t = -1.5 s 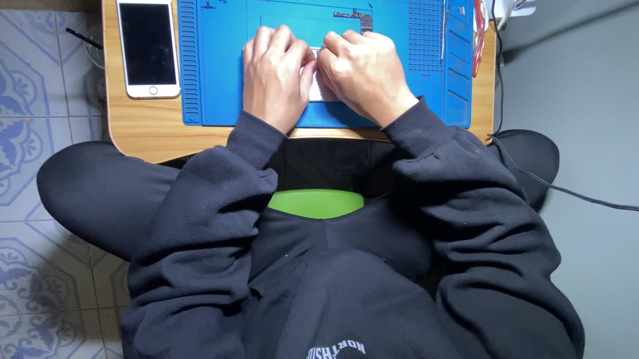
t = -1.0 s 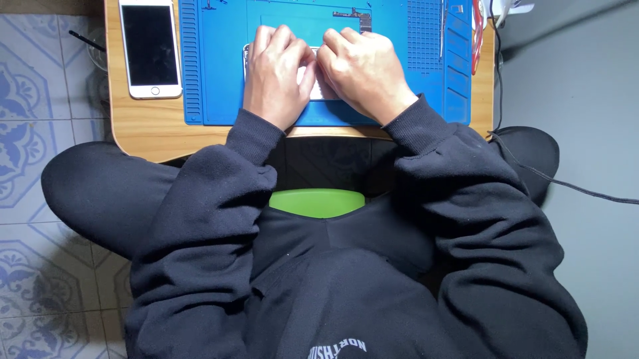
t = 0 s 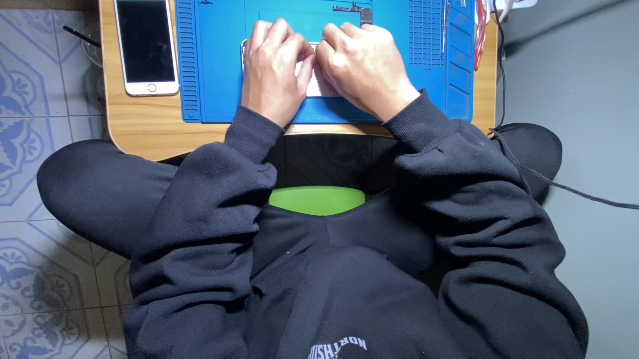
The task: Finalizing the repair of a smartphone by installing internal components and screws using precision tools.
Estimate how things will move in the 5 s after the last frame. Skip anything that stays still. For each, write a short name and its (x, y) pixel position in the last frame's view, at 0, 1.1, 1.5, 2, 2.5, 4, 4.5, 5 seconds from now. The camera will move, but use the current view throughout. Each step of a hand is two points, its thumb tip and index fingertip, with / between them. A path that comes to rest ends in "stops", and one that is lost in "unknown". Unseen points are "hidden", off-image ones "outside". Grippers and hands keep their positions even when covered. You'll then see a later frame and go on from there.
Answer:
left hand: (309, 51)/(302, 59) (312, 56)/(314, 53) (325, 69)/(314, 49) (329, 78)/(319, 53) (325, 78)/(317, 56) (335, 111)/(313, 60) (340, 110)/(316, 64) (336, 107)/(320, 61)
right hand: (323, 50)/(333, 50) (329, 55)/(329, 51) (333, 53)/(335, 48) (336, 60)/(331, 54) (334, 58)/(335, 54) (341, 60)/(329, 53) (355, 56)/(344, 43) (430, 8)/(437, 8)

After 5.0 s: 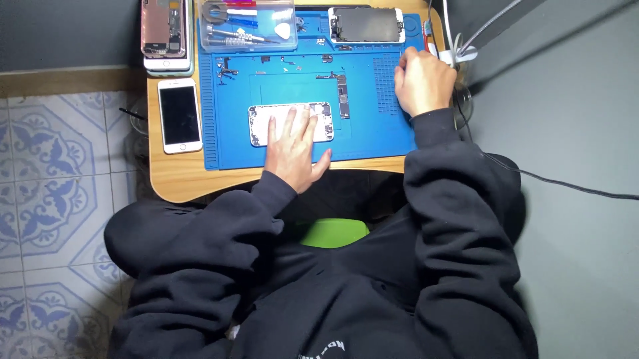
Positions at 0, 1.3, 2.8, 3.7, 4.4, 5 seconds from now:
metal tweezers: hidden (391, 67) (385, 86) (362, 104) (361, 128) (359, 133)
left hand: (328, 151)/(312, 116) (317, 140)/(315, 111) (318, 124)/(317, 112) (318, 124)/(319, 114) (317, 119)/(318, 113) (318, 118)/(318, 113)
right hand: (402, 68)/(408, 67) (372, 66)/(373, 64) (362, 85)/(359, 88) (341, 110)/(341, 112) (340, 129)/(339, 122) (340, 130)/(335, 123)

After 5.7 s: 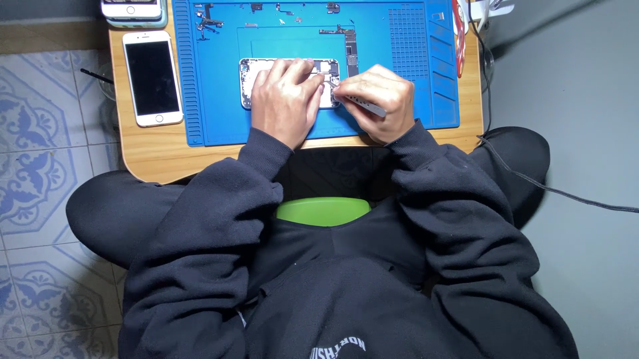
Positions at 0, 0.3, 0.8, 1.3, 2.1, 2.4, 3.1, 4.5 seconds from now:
metal tweezers: (362, 104) (364, 104) (367, 93) (360, 56) (356, 58) (358, 59) (355, 62) (339, 67)
right hand: (340, 100)/(335, 93) (340, 98)/(336, 92) (339, 94)/(341, 87) (336, 59)/(337, 61) (334, 62)/(335, 60) (335, 61)/(337, 61) (334, 63)/(335, 63) (328, 67)/(328, 68)

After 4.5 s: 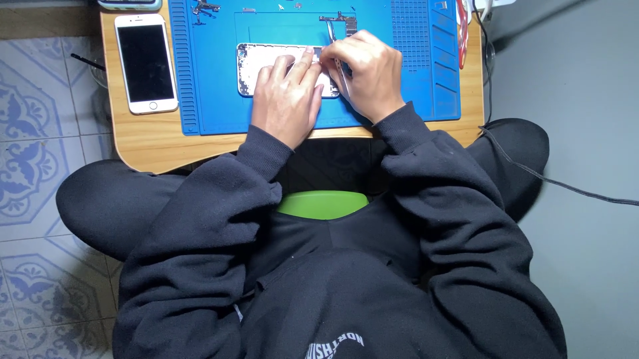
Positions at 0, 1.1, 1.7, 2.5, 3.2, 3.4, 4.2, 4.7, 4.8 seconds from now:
metal tweezers: (337, 58) (337, 62) (337, 62) (337, 56) (415, 23) (433, 16) (424, 26) stops
left hand: (317, 83)/(312, 61) (313, 85)/(307, 52) (311, 86)/(308, 58) (326, 84)/(312, 59) (335, 90)/(312, 60) stops
right hand: (327, 57)/(327, 58) (329, 56)/(325, 56) (329, 55)/(326, 56) (326, 62)/(324, 41) (437, 10)/(431, 10) (434, 9)/(438, 12) (440, 10)/(447, 4) (492, 189)/(491, 194) (554, 134)/(544, 146)

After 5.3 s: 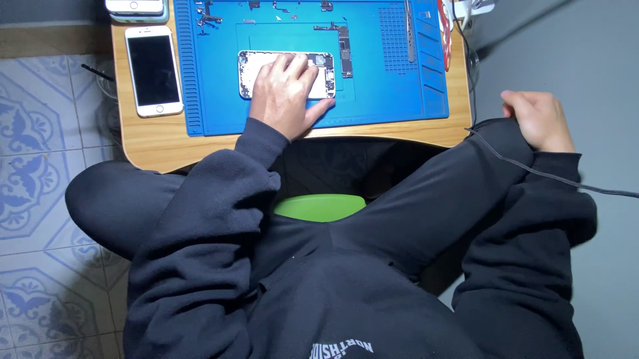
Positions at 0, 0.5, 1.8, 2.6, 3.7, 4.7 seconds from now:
right hand: (508, 95)/(507, 119) (506, 91)/(501, 118) (520, 95)/(515, 124) (519, 95)/(516, 124) (521, 97)/(510, 118) (478, 173)/(479, 203)

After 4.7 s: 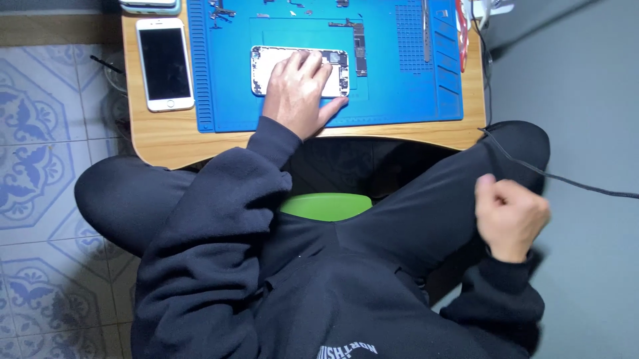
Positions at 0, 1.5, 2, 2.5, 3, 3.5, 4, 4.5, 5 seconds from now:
small blue screwdriver: hidden outside (399, 60) (396, 65) (393, 41) (352, 21) (346, 33) (347, 40) (347, 39)
right hand: (491, 176)/(491, 206) outside (391, 65)/(408, 44) (390, 79)/(408, 48) (377, 54)/(410, 23) (338, 34)/outside (336, 47)/(355, 14) (336, 53)/(354, 20) (338, 54)/(355, 20)

